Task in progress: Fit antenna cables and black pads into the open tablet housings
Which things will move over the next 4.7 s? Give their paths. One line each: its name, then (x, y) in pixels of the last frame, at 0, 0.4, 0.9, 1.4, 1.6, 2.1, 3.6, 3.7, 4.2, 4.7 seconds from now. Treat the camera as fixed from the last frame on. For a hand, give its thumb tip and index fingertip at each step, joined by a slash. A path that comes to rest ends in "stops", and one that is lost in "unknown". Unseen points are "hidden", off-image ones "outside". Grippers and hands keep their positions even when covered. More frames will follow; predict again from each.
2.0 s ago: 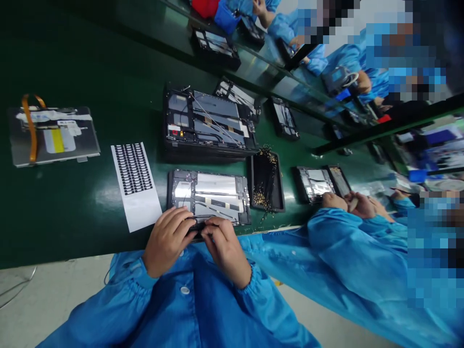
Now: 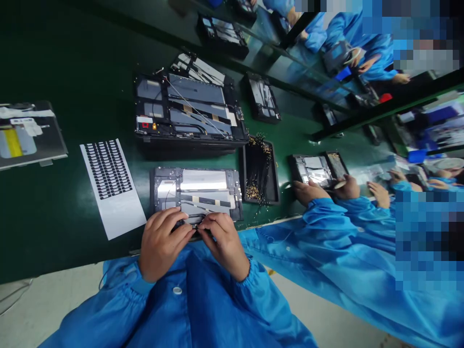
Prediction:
open tablet housing: (196, 195) (196, 195) (196, 196) (191, 203) (191, 203) (191, 203) (194, 196) stops
left hand: (190, 230)/(191, 230) (190, 229)/(191, 230) (191, 228)/(191, 232) (111, 227)/(111, 205) (106, 213)/(109, 189) (113, 207)/(113, 186) (225, 223)/(226, 224) stops
right hand: (201, 230)/(198, 228) (202, 230)/(197, 229) (203, 236)/(194, 226) (148, 216)/(140, 211) (125, 194)/(125, 196) (146, 196)/(146, 199) (233, 223)/(229, 222) stops

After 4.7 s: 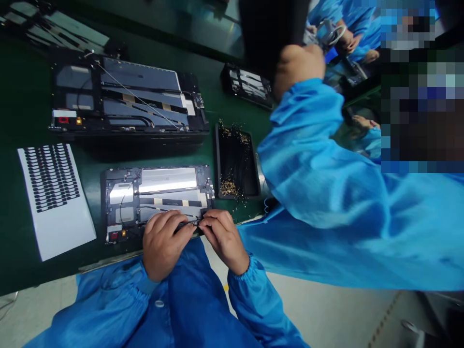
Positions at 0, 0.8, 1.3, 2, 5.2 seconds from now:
left hand: (192, 227)/(193, 229) (190, 230)/(192, 228) (188, 232)/(191, 228) (115, 241)/(96, 213) (95, 221)/(96, 196)
right hand: (203, 228)/(198, 226) (205, 230)/(201, 223) (205, 234)/(203, 222) (213, 228)/(215, 208) (177, 177)/(177, 167)

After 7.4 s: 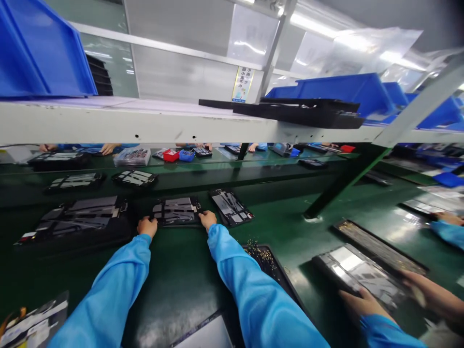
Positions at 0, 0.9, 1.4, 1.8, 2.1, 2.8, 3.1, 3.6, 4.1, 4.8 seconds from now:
open tablet housing: (176, 211) outside outside outside outside outside outside outside outside outside
left hand: (158, 214)/(152, 213) outside outside outside outside outside outside outside outside outside
right hand: (198, 210)/(200, 208) outside outside outside outside outside outside outside outside outside

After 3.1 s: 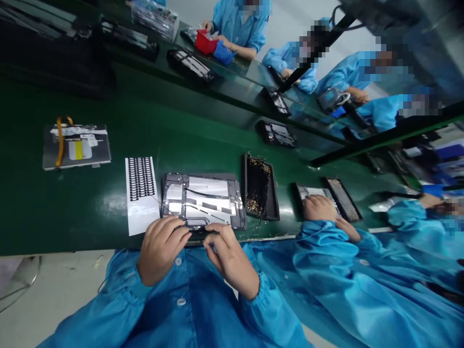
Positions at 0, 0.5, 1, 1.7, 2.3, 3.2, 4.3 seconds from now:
left hand: (188, 235)/(189, 232) (191, 231)/(191, 231) (189, 230)/(193, 232) (192, 229)/(196, 231) (157, 226)/(163, 215) (132, 209)/(128, 186) (224, 226)/(225, 226)
right hand: (209, 244)/(204, 245) (198, 232)/(195, 232) (198, 231)/(195, 232) (203, 231)/(199, 229) (192, 235)/(187, 225) (136, 199)/(138, 197) (229, 228)/(225, 227)

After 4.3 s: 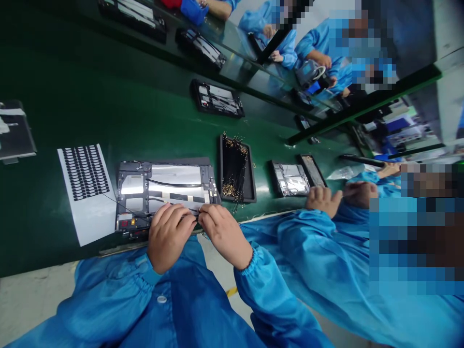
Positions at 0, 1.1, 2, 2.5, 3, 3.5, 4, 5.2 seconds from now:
open tablet housing: (167, 195) (167, 195) (170, 192) (168, 196) (159, 143) (155, 135) (156, 130) (154, 137)
open tablet housing: (218, 99) (218, 99) (218, 99) (218, 99) (218, 99) (218, 99) (218, 99) (135, 60)
left hand: (193, 221)/(195, 221) (196, 218)/(197, 221) (128, 223)/(117, 198) (122, 224)/(110, 203) (113, 163)/(100, 143) (126, 158)/(110, 133) (129, 154)/(118, 133) (108, 63)/(101, 61)
right hand: (199, 222)/(196, 220) (205, 221)/(201, 218) (220, 208)/(219, 194) (212, 212)/(216, 193) (199, 176)/(205, 155) (193, 144)/(194, 145) (196, 146)/(194, 147) (164, 77)/(167, 78)

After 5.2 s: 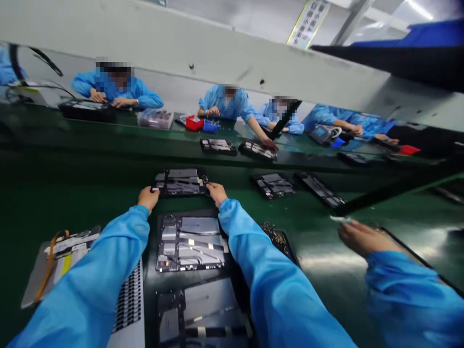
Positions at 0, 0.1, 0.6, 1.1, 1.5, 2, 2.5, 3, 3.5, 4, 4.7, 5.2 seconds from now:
open tablet housing: (191, 243) (191, 243) (191, 243) (192, 237) (195, 230) (191, 231) (191, 225) (195, 215) (193, 226) (187, 227) stops
open tablet housing: (181, 182) (182, 182) (204, 337) (206, 332) stops
black foam pad: hidden hidden hidden hidden hidden hidden (224, 245) (211, 234) (217, 253) (215, 257) (210, 262) (210, 262)
left hand: (164, 186)/(160, 183) (159, 187)/(155, 185) outside (170, 236)/(164, 229) (180, 251)/(165, 218) (196, 254)/(204, 220) (205, 251)/(215, 244) (195, 233)/(206, 222) (198, 249)/(210, 238) (197, 261)/(210, 255) (199, 260)/(210, 256) (158, 237)/(150, 227)
right hand: (200, 184)/(202, 182) (209, 183)/(208, 182) outside/(261, 340) (220, 235)/(222, 232) (221, 218)/(223, 216) (218, 208)/(219, 207) (227, 209)/(222, 204) (214, 233)/(217, 203) (242, 216)/(241, 209) unknown

